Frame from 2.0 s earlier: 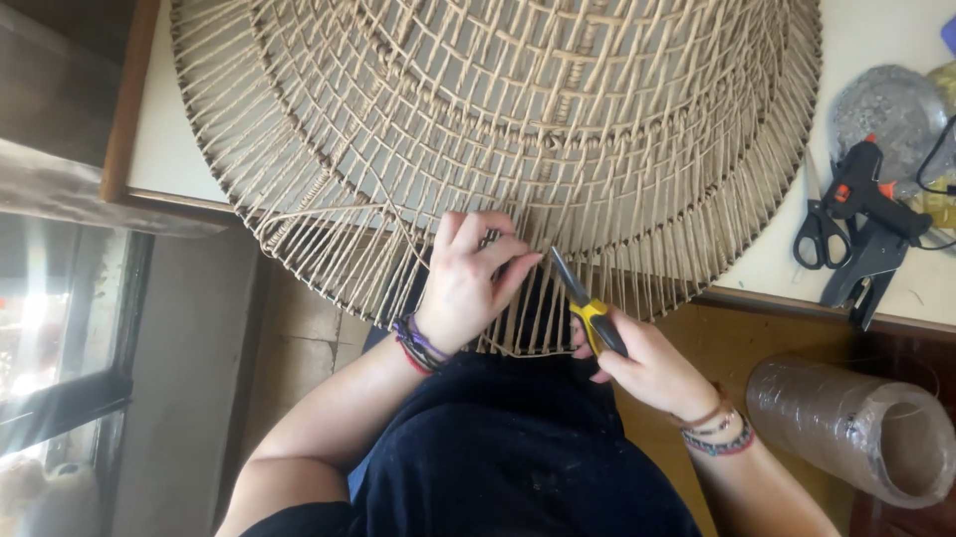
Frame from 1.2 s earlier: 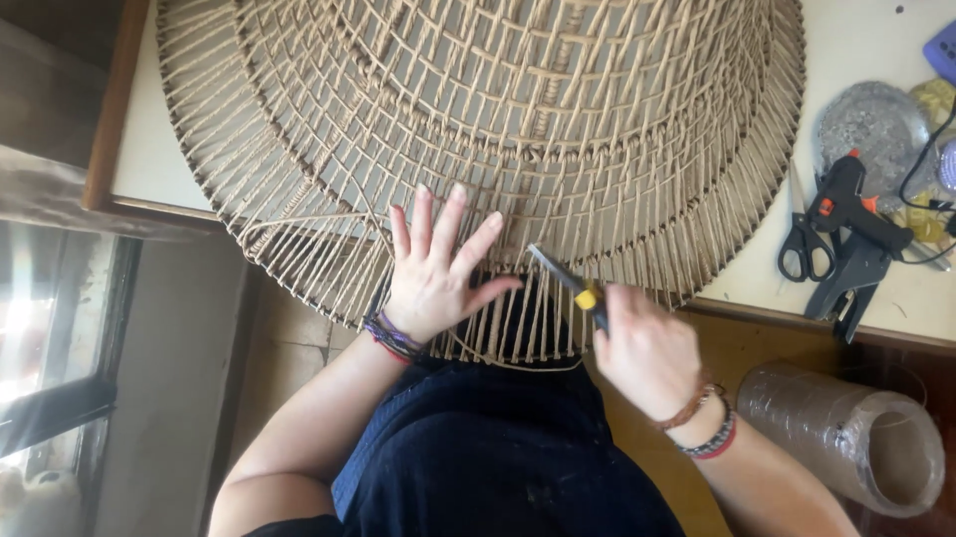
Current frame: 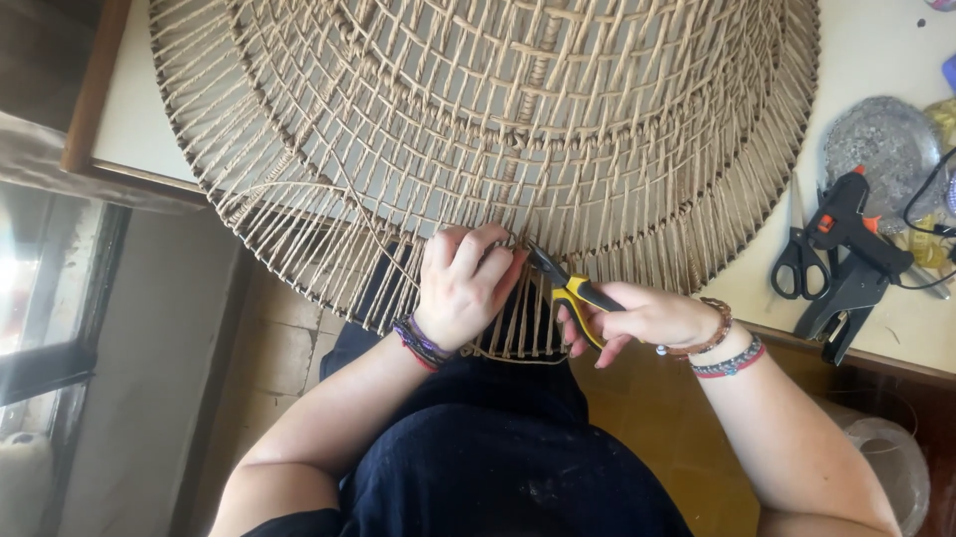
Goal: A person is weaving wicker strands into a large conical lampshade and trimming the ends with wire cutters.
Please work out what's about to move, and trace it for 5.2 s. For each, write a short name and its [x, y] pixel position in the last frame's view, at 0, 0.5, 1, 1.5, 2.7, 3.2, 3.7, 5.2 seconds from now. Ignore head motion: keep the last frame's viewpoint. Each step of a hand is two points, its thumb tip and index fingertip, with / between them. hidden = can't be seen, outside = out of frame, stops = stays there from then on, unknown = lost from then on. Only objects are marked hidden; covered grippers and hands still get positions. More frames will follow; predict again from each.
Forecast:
yellow and black needle-nose pliers: [572, 291] [764, 310] [620, 345] [517, 297] [524, 358] [497, 337] [508, 300] [507, 309]
long loose wicker strand: [526, 248] [642, 242] [641, 280] [564, 247] [698, 236] [611, 245] [536, 247] [593, 246]
left hand: [519, 249]/[501, 263] [531, 263]/[525, 215] [619, 365]/[642, 331] [537, 304]/[526, 288] [567, 363]/[561, 370] [502, 349]/[502, 331] [522, 308]/[521, 290] [516, 318]/[510, 308]
right hand: [606, 329]/[569, 332] [758, 335]/[774, 320] [623, 371]/[644, 331] [554, 247]/[577, 244] [784, 259]/[750, 283] [660, 251]/[673, 249] [541, 240]/[561, 252] [664, 247]/[674, 247]

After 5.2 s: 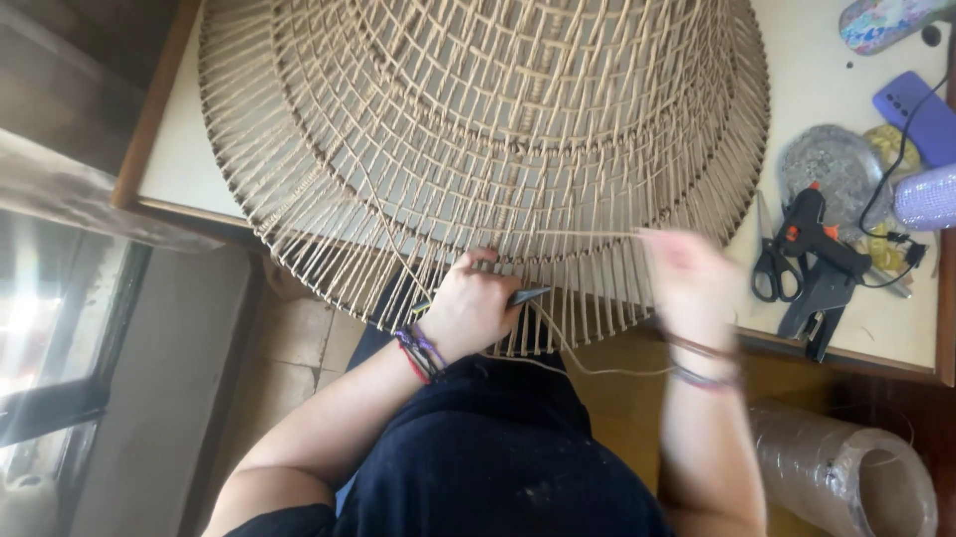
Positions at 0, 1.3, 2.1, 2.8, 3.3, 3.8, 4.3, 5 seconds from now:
long loose wicker strand: [583, 233] [533, 234] [621, 259] [535, 235] [536, 233] [546, 236] [552, 236] [662, 257]
right hand: [643, 235]/[652, 236] [533, 236]/[546, 242] [674, 272]/[690, 261] [537, 237]/[544, 241] [546, 238]/[559, 245] [563, 240]/[573, 244] [569, 245]/[578, 244] [739, 271]/[748, 284]

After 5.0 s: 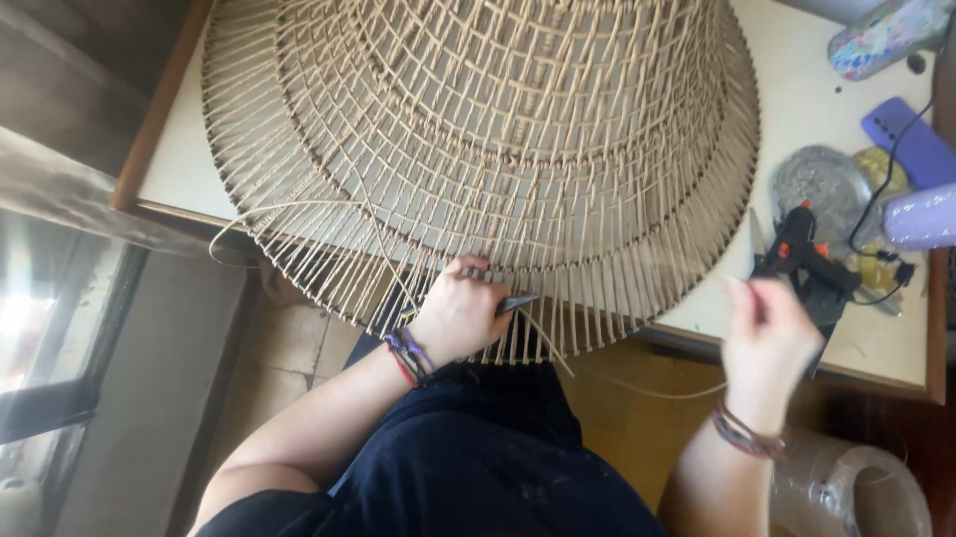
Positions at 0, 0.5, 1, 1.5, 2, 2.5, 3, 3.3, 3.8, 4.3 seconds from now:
long loose wicker strand: [657, 265] [640, 251] [618, 261] [548, 264] [524, 247] [518, 244] [526, 242] [597, 253] [602, 239] [560, 245]
right hand: [733, 280]/[743, 293] [704, 263]/[705, 283] [662, 280]/[677, 293] [554, 268]/[572, 260] [525, 248]/[540, 252] [523, 245]/[538, 251] [531, 244]/[550, 251] [653, 273]/[671, 270] [653, 268]/[667, 260] [596, 254]/[612, 251]

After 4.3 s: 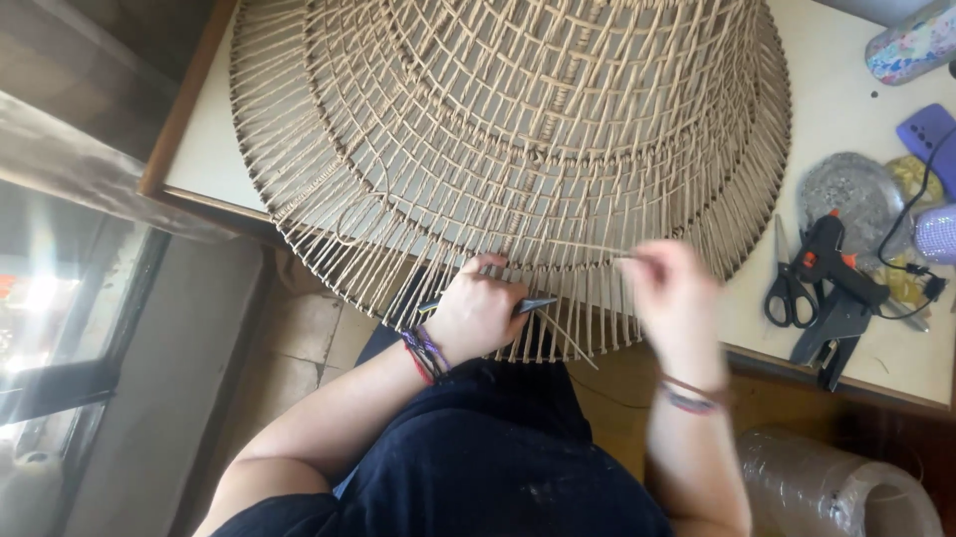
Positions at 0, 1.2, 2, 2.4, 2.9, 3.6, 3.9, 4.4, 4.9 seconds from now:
yellow and black needle-nose pliers: [515, 307] [391, 273] [387, 256] [354, 266] [344, 226] [416, 330] [425, 326] [513, 332] [564, 320]
long loose wicker strand: [583, 246] [500, 244] [507, 187] [519, 233] [502, 231] [479, 296] [489, 292] [438, 290] [465, 252]
left hand: [523, 316]/[517, 307] [422, 261]/[423, 266] [383, 212]/[397, 239] [383, 251]/[379, 261] [369, 217]/[358, 218] [448, 292]/[468, 282] [424, 268]/[461, 251] [417, 260]/[440, 241] [427, 251]/[421, 265]
right hand: [619, 257]/[636, 254] [578, 248]/[608, 272] [591, 251]/[627, 288] [635, 250]/[655, 249] [602, 253]/[614, 257] [501, 312]/[498, 312] [499, 315]/[503, 288] [526, 383]/[514, 359] [590, 346]/[580, 343]

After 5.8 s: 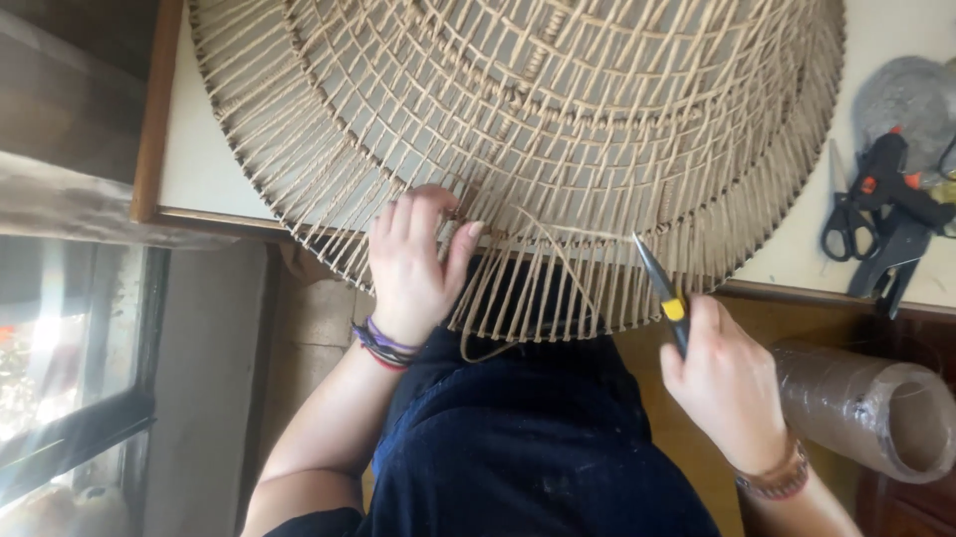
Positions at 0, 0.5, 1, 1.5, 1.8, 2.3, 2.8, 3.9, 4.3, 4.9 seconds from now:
yellow and black needle-nose pliers: [672, 307] [599, 294] [625, 273] [644, 300] [623, 283] [704, 303] [655, 274] [738, 260] [721, 257] [677, 277]
large conical wicker lampshade: [518, 112] [518, 112] [518, 112] [518, 112] [518, 112] [518, 112] [518, 112] [518, 112] [543, 116] [573, 119]
long loose wicker strand: [583, 233] [554, 250] [557, 237] [584, 244] [583, 234] [635, 246] [608, 230] [624, 216] [607, 220] [580, 225]
left hand: [476, 218]/[457, 205] [547, 227]/[533, 236] [562, 251]/[545, 213] [592, 251]/[569, 255] [584, 224]/[569, 237] [635, 270]/[641, 221] [609, 232]/[593, 242] [615, 258]/[587, 184] [543, 252]/[432, 175] [466, 168]/[430, 103]
right hand: [681, 340]/[692, 310] [624, 341]/[592, 329] [647, 305]/[636, 284] [660, 339]/[637, 335] [649, 319]/[611, 315] [712, 333]/[713, 325] [684, 313]/[649, 310] [742, 281]/[749, 256] [721, 284]/[724, 247] [695, 295]/[690, 277]

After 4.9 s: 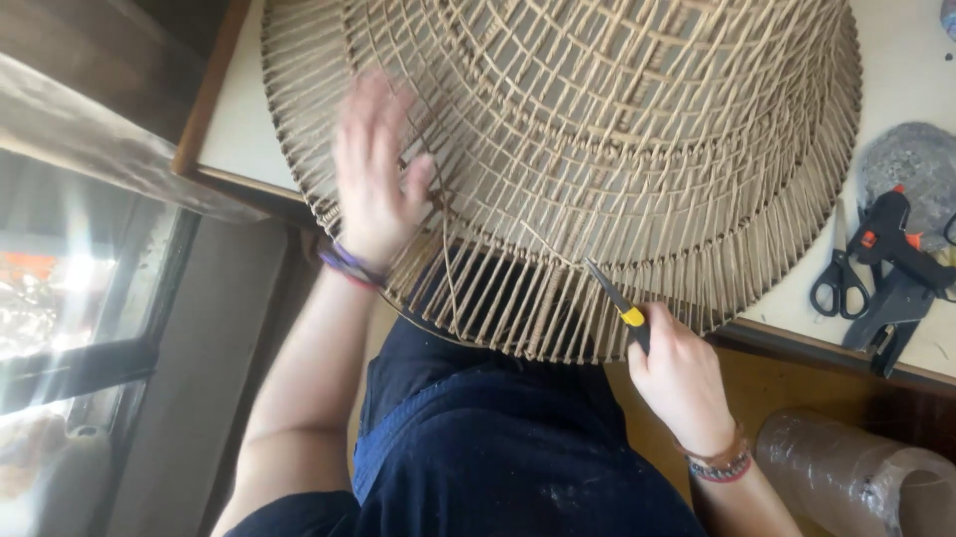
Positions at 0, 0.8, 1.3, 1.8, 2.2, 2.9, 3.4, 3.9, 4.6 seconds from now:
yellow and black needle-nose pliers: [630, 315] [513, 307] [503, 302] [612, 340] [588, 348] [579, 302] [645, 359] [571, 314] [647, 362]
large conical wicker lampshade: [562, 143] [525, 150] stops
long loose wicker strand: [550, 245] [470, 241] [463, 243] [522, 259] [523, 288] [510, 255] [574, 301] [522, 255] [577, 280]
left hand: [428, 155]/[408, 89] [462, 230]/[452, 229] [460, 235]/[448, 236] [491, 275]/[473, 212] [508, 278]/[508, 270] [515, 270]/[502, 200] [553, 299]/[549, 292] [519, 256]/[501, 260] [515, 273]/[518, 246]
right hand: [644, 336]/[643, 317] [525, 348]/[493, 318] [518, 348]/[495, 310] [639, 350]/[637, 341] [599, 381]/[596, 353] [596, 329]/[601, 294] [651, 390]/[647, 360] [582, 353]/[554, 328] [666, 389]/[669, 359]

